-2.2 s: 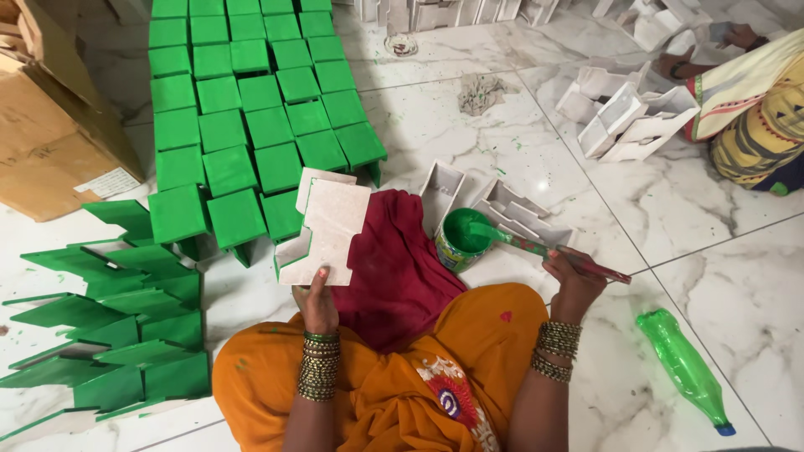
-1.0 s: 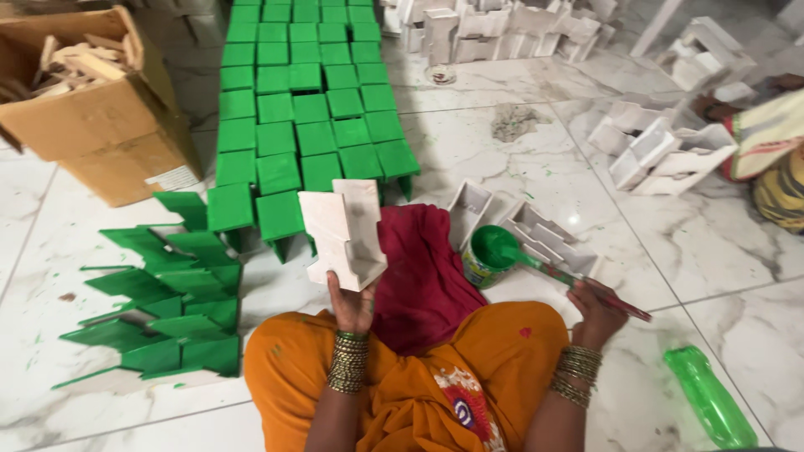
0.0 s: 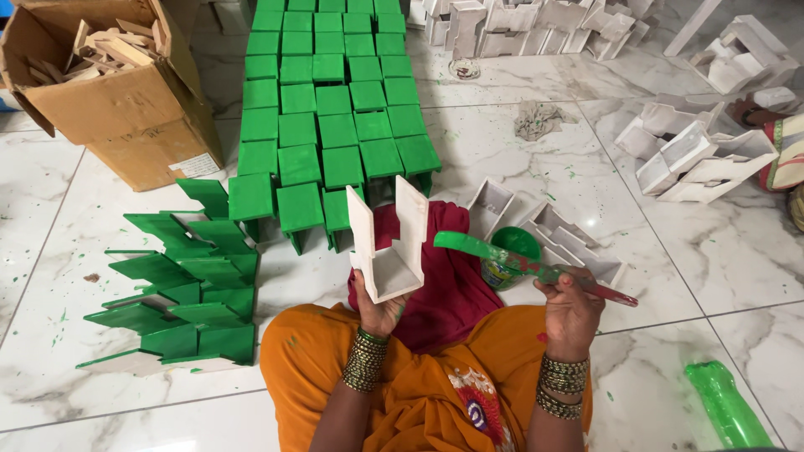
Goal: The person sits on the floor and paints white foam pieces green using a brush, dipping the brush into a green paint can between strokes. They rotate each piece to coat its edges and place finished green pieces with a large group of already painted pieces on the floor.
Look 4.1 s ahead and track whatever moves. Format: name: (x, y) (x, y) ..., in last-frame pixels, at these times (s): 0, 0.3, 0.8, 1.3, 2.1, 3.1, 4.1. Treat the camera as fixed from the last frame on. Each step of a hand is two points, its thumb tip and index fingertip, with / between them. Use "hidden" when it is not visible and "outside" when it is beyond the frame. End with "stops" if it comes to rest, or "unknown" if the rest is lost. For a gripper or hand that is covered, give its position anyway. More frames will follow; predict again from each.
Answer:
white U-shaped foam piece: (388, 246) (395, 246) (402, 245) (401, 245) (403, 243) (417, 244) (421, 240)
red-handled paintbrush: (535, 267) (533, 268) (541, 269) (553, 273) (581, 274) (568, 266) (579, 265)
left hand: (353, 271)/(386, 255) (359, 272)/(391, 256) (365, 271)/(396, 255) (366, 272)/(398, 255) (369, 271)/(401, 254) (378, 269)/(410, 253) (381, 264)/(411, 250)
right hand: (568, 276)/(570, 271) (562, 275)/(564, 268) (567, 275)/(571, 270) (573, 277)/(581, 271) (604, 284)/(607, 274) (596, 269)/(596, 272) (608, 268)/(608, 273)

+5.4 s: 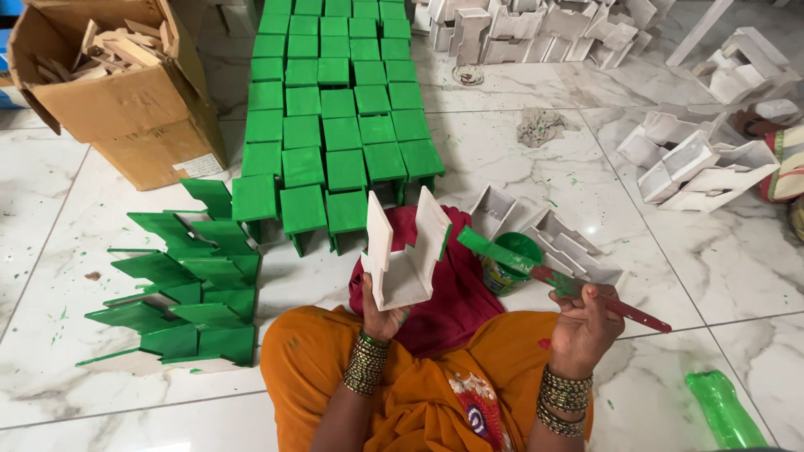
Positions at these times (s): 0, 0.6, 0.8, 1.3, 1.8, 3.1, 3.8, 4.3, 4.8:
white U-shaped foam piece: (404, 252) (409, 236) (412, 232) (409, 231) (415, 230) (425, 250) stops
red-handled paintbrush: (562, 282) (574, 272) (565, 268) (536, 279) (541, 278) (527, 281) (540, 280) stops
left hand: (362, 274)/(394, 260) (374, 267)/(398, 250) (377, 264)/(404, 246) (376, 265)/(405, 246) (380, 266)/(409, 246) (385, 278)/(407, 261) stops
right hand: (593, 288)/(593, 290) (607, 283)/(601, 286) (589, 281)/(589, 273) (558, 283)/(559, 277) (562, 282)/(562, 276) (550, 293)/(557, 280) (560, 289)/(567, 279) (562, 293)/(568, 282) (555, 295)/(563, 282)

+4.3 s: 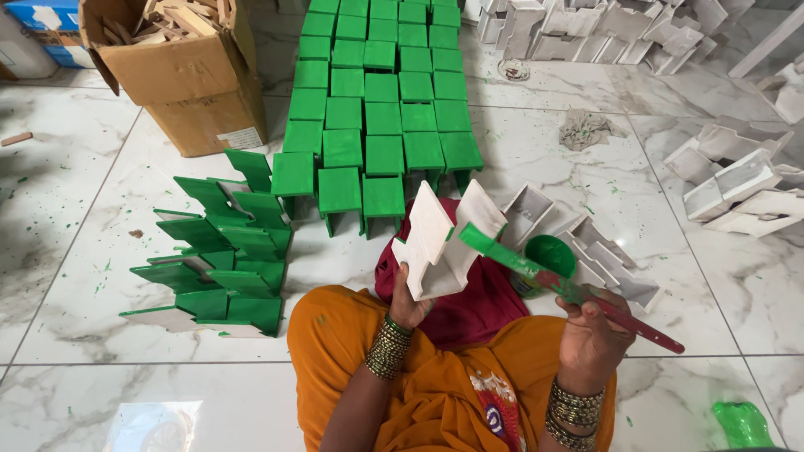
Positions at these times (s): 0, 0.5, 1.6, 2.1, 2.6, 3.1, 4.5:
white U-shaped foam piece: (446, 241) (443, 240) (438, 238) (426, 239) stops
red-handled paintbrush: (569, 290) (563, 292) (543, 289) (540, 301) (529, 303) (495, 291) (500, 297)
left hand: (401, 263)/(425, 251) (399, 262)/(425, 250) (393, 263)/(421, 251) (385, 265)/(412, 254) stops
right hand: (587, 303)/(596, 292) (580, 304)/(590, 292) (554, 297)/(563, 286) (546, 310)/(561, 297) (538, 314)/(554, 301) (502, 302)/(514, 291) (500, 304)/(514, 297)

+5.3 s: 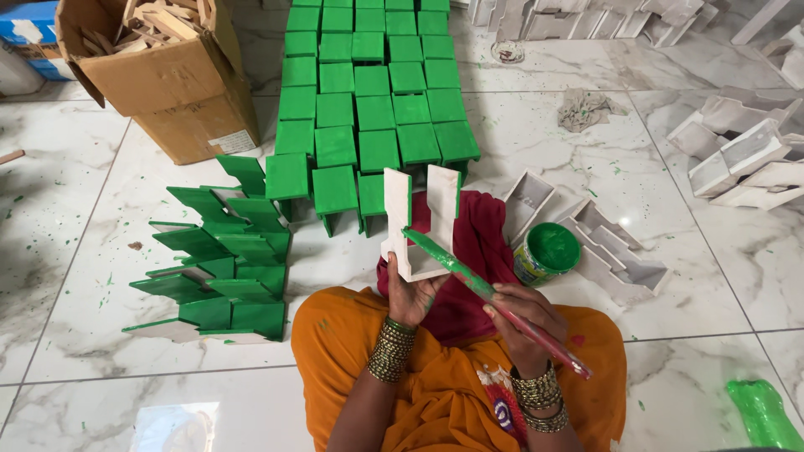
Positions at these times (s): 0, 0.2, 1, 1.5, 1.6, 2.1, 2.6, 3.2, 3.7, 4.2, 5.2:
red-handled paintbrush: (492, 296) (507, 296) (503, 306) (513, 281) (519, 282) (526, 285) (518, 289) (511, 285) (515, 288) (524, 291) (628, 294)
right hand: (488, 307)/(503, 299) (500, 303)/(517, 298) (493, 310)/(506, 304) (521, 282)/(529, 276) (527, 283)/(536, 278) (531, 286)/(541, 280) (525, 291)/(535, 285) (517, 287)/(527, 280) (520, 290)/(531, 282) (524, 292)/(536, 284) (627, 293)/(646, 293)

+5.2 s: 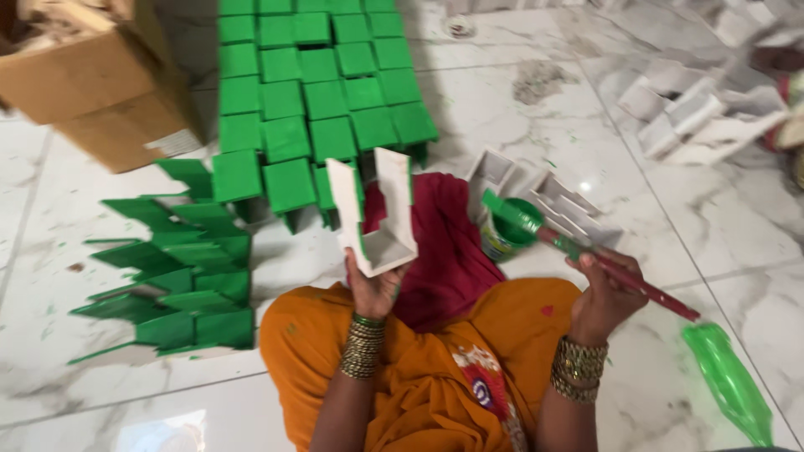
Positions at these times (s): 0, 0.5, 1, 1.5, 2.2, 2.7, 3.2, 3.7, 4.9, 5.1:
white U-shaped foam piece: (373, 216) (365, 225) (366, 233) (366, 232) (376, 219) (381, 204) (377, 206) (382, 214) stops
red-handled paintbrush: (587, 256) (564, 246) (540, 242) (533, 242) (587, 260) (594, 252) (593, 246) (518, 239) (510, 230) (499, 233)
left hand: (344, 250)/(376, 232) (336, 260)/(368, 241) (337, 270)/(371, 252) (337, 269)/(369, 252) (348, 249)/(377, 234) (351, 238)/(381, 219) (346, 240)/(381, 220) (347, 243)/(387, 227) stops
right hand: (586, 255)/(602, 253) (551, 242)/(566, 238) (528, 238)/(536, 233) (520, 242)/(528, 237) (589, 258)/(597, 256) (584, 247)/(593, 244) (605, 245)/(603, 246) (543, 244)/(543, 235) (529, 240)/(534, 229) (515, 243)/(523, 230)

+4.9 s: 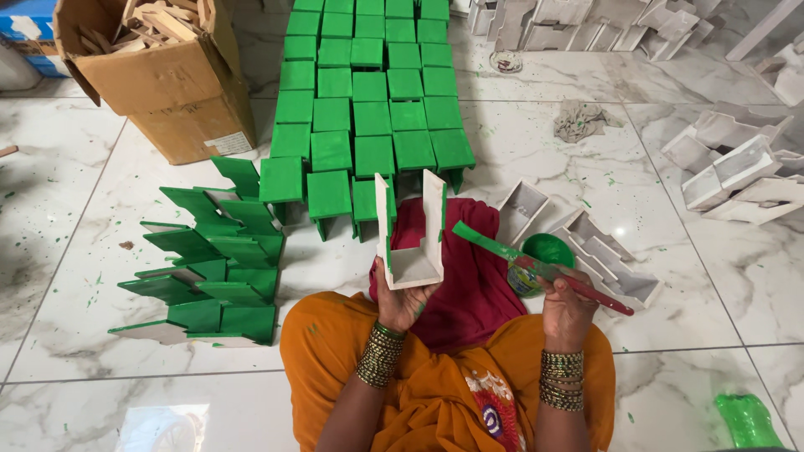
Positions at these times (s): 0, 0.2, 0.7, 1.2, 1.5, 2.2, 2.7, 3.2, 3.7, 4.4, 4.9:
white U-shaped foam piece: (411, 236) (409, 236) (410, 235) (408, 235) (411, 236) (412, 237) (412, 236) (413, 236) (407, 235) (424, 238) (434, 241)
red-handled paintbrush: (541, 269) (530, 270) (526, 269) (533, 267) (534, 274) (545, 278) (546, 281) (542, 282) (561, 277) (561, 289) (559, 288)
right hand: (560, 281)/(566, 271) (545, 283)/(554, 271) (542, 278)/(552, 267) (547, 279)/(555, 269) (554, 281)/(557, 272) (565, 281)/(567, 276) (564, 286)/(568, 280) (560, 287)/(565, 279) (587, 289)/(591, 274) (580, 293)/(591, 289) (576, 289)/(590, 279)

